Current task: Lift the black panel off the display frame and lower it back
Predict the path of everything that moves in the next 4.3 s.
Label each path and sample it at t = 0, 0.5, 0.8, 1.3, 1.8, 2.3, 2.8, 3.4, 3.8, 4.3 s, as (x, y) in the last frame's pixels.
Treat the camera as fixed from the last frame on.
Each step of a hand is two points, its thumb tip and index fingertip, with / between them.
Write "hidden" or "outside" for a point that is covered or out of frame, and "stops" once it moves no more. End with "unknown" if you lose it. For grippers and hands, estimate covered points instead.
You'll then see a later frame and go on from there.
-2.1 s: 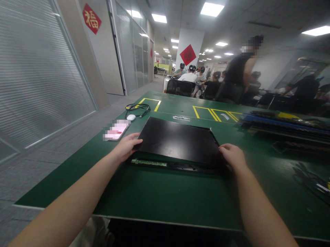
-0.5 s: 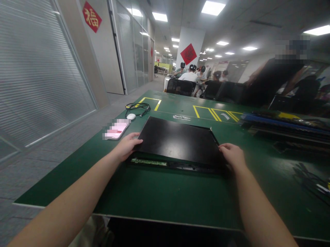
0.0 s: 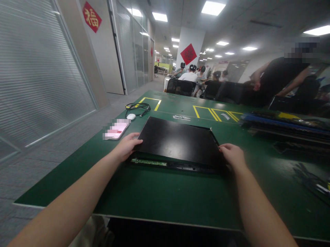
left hand: (144, 142)/(144, 135) (145, 142)/(144, 135) (146, 142)/(144, 135) (145, 142)/(145, 135) (145, 141)/(145, 133) (144, 141)/(143, 135) (144, 144)/(144, 142) (142, 145)/(143, 144) (143, 145)/(142, 142) (146, 138)/(145, 131)

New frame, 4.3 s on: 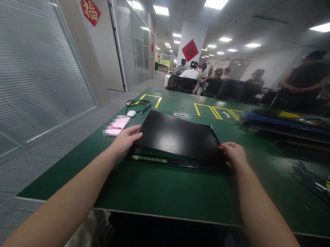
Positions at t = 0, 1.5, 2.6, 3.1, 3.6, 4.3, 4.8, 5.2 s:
left hand: (146, 135)/(145, 127) (142, 142)/(142, 139) (139, 152)/(140, 138) (139, 153)/(142, 139) (139, 152)/(143, 145) (140, 152)/(142, 138) stops

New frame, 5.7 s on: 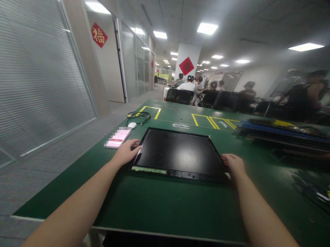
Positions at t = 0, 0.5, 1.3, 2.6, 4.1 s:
left hand: (141, 146)/(140, 141) (141, 145)/(141, 145) (142, 141)/(139, 146) (143, 139)/(140, 136) (146, 142)/(147, 138)
right hand: (223, 156)/(221, 156) (223, 155)/(221, 156) (218, 151)/(215, 152) (216, 155)/(214, 152) (216, 155)/(215, 153)

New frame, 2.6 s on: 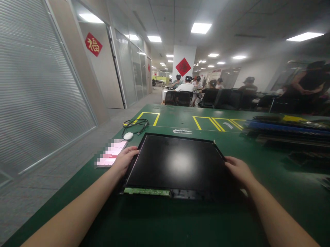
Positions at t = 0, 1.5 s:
left hand: (141, 151)/(137, 148) (145, 156)/(145, 150)

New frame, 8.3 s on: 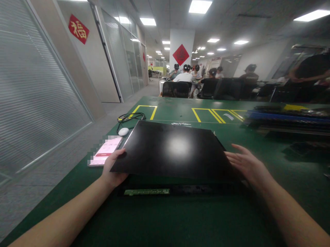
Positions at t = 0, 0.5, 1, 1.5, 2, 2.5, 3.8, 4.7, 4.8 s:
flat black display panel: (175, 148) (175, 149) (176, 150) (177, 150) (177, 150) (178, 152) (181, 152) stops
left hand: (128, 151)/(135, 145) (128, 151)/(134, 145) (133, 152)/(137, 144) (134, 151)/(134, 140) (134, 152)/(135, 143) (136, 151)/(137, 145) (142, 152)/(142, 143) stops
right hand: (234, 154)/(232, 146) (230, 154)/(228, 147) (236, 151)/(230, 149) (242, 150)/(234, 149) (240, 150)/(233, 151) (238, 152)/(233, 153) (235, 152)/(232, 154) (228, 158)/(229, 156) (228, 158)/(229, 156)

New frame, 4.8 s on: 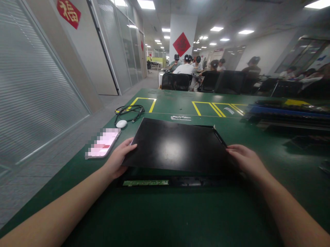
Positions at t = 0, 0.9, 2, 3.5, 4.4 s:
left hand: (141, 146)/(141, 137) (141, 146)/(142, 139) (140, 150)/(137, 141) (142, 148)/(139, 136) (141, 152)/(139, 144)
right hand: (227, 151)/(227, 149) (227, 154)/(225, 152) (226, 154)/(225, 150) (230, 155)/(224, 151) (231, 158)/(225, 150)

